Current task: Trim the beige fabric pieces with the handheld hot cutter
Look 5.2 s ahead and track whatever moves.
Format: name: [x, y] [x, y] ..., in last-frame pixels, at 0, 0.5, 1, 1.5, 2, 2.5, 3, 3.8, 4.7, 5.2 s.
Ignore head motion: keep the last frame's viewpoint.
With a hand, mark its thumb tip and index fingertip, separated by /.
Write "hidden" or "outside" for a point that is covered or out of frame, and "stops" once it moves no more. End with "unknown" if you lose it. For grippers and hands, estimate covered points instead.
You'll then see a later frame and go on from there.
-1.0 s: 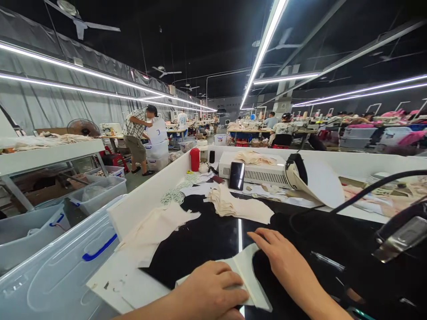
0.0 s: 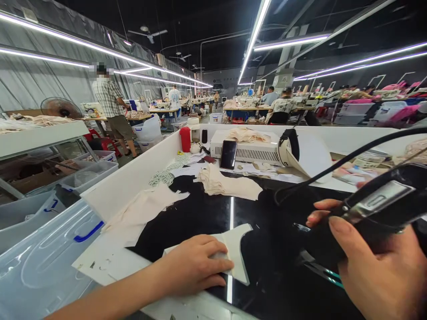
beige fabric piece: [223, 249] [220, 249] [216, 246] stops
black handheld hot cutter: [370, 216] [360, 240] [362, 246] [347, 239] [341, 242] [338, 244] [334, 247] [333, 245] [333, 241] [333, 241]
left hand: [229, 288]/[231, 268] [240, 286]/[234, 277] [249, 281]/[237, 289] [254, 285]/[246, 284] [252, 276]/[243, 275] [243, 275]/[249, 283] [247, 285]/[246, 284] stops
right hand: [322, 214]/[341, 197] [308, 240]/[319, 220] [302, 252]/[312, 229] [294, 244]/[306, 221] [291, 247]/[307, 223] [289, 244]/[307, 223] [289, 245]/[310, 224] [288, 242]/[309, 222] [288, 238]/[309, 219] [288, 238]/[309, 218]

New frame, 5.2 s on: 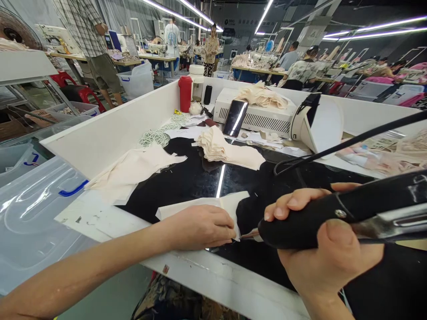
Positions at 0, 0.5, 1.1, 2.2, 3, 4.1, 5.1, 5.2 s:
beige fabric piece: [208, 209] [211, 212] [203, 231] [199, 231] [199, 233] [208, 237] [204, 236] [204, 236]
black handheld hot cutter: [352, 213] [364, 217] [409, 185] [399, 187] [397, 196] [392, 192] [405, 199] [405, 203]
left hand: [234, 239]/[232, 240] [234, 242]/[235, 238] [242, 244]/[244, 237] [240, 240]/[242, 231] [235, 239]/[238, 232] [239, 239]/[238, 239] [233, 236]/[236, 236] [232, 234]/[236, 236]
right hand: [316, 210]/[334, 190] [309, 220]/[328, 198] [337, 179]/[359, 175] [325, 187]/[344, 178] [325, 194]/[343, 183] [324, 189]/[339, 179] [332, 200]/[345, 184] [326, 205]/[341, 189]

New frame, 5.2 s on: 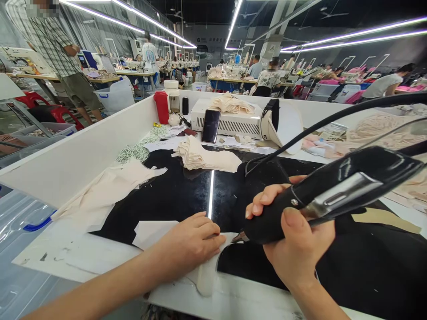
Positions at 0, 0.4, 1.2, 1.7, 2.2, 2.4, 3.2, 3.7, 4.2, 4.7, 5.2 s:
beige fabric piece: [191, 249] [193, 248] [193, 241] [196, 238] stops
black handheld hot cutter: [332, 191] [344, 192] [348, 201] [354, 218] [351, 221] [351, 221] [315, 191] [296, 185] [296, 187] [308, 195] [291, 188]
left hand: [219, 242]/[223, 243] [220, 246]/[223, 243] [206, 242]/[220, 241] [198, 242]/[212, 248] [232, 285]/[228, 243] [233, 291]/[229, 245] [234, 293]/[231, 244] [230, 293]/[228, 247] [227, 288]/[229, 253] [229, 281]/[220, 252] [222, 288]/[220, 252]
right hand: [278, 202]/[293, 184] [291, 197]/[306, 182] [286, 204]/[306, 190] [291, 214]/[318, 202] [292, 219]/[322, 203] [296, 218]/[321, 200] [265, 197]/[284, 182] [253, 191]/[267, 184] [248, 194]/[265, 189] [255, 204]/[273, 188] [245, 197]/[260, 189]

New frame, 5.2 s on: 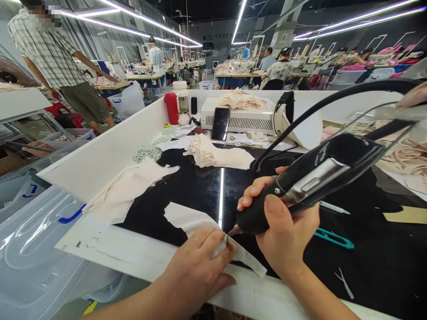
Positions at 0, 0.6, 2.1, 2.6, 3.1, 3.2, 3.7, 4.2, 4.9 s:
beige fabric piece: [211, 231] [209, 234] [198, 232] [198, 229] [199, 232] [199, 233] [199, 238] [200, 235] [203, 248]
black handheld hot cutter: [310, 180] [338, 172] [342, 204] [336, 203] [316, 203] [315, 201] [316, 204] [316, 208] [317, 202]
left hand: [238, 282]/[234, 248] [203, 236]/[221, 241] [229, 257]/[236, 254] [225, 252]/[230, 250] [226, 256]/[231, 254] [226, 259]/[232, 256] [227, 266]/[235, 262] [227, 263]/[235, 258] [238, 286]/[241, 265]
right hand: [262, 190]/[276, 183] [283, 176]/[304, 171] [283, 212]/[295, 191] [285, 217]/[297, 191] [283, 202]/[306, 181] [279, 202]/[304, 181] [278, 200]/[302, 181] [280, 205]/[302, 186] [274, 205]/[298, 187]

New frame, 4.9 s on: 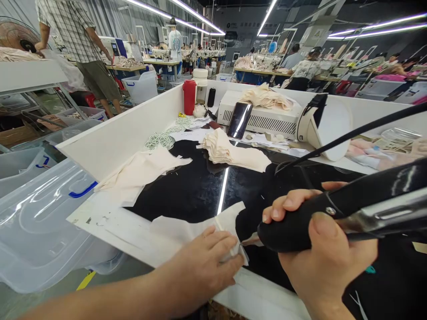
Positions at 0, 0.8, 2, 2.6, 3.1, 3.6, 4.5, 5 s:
beige fabric piece: [207, 236] [217, 235] [217, 239] [223, 256] [216, 249] [216, 253] [221, 255] [222, 257]
black handheld hot cutter: [350, 206] [353, 219] [343, 202] [344, 217] [351, 214] [343, 217] [332, 203] [333, 196]
left hand: [238, 274]/[243, 257] [238, 253]/[238, 246] [232, 250]/[238, 246] [248, 291]/[245, 255] [228, 229]/[230, 233] [225, 258]/[236, 244] [227, 263]/[239, 242] [228, 267]/[239, 246]
right hand: [301, 203]/[327, 190] [312, 213]/[329, 196] [298, 196]/[327, 183] [306, 206]/[328, 192] [308, 208]/[326, 193] [312, 209]/[328, 194] [293, 192]/[322, 181] [287, 191]/[322, 178]

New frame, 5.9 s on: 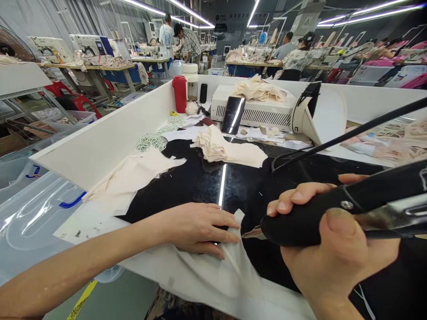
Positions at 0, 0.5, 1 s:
beige fabric piece: [223, 267] [224, 265] [216, 259]
black handheld hot cutter: [355, 204] [352, 193] [402, 169]
left hand: [228, 258]/[237, 243] [228, 261]/[238, 246] [230, 237]/[237, 229]
right hand: [300, 196]/[342, 179] [301, 186]/[335, 175] [313, 178]/[341, 175]

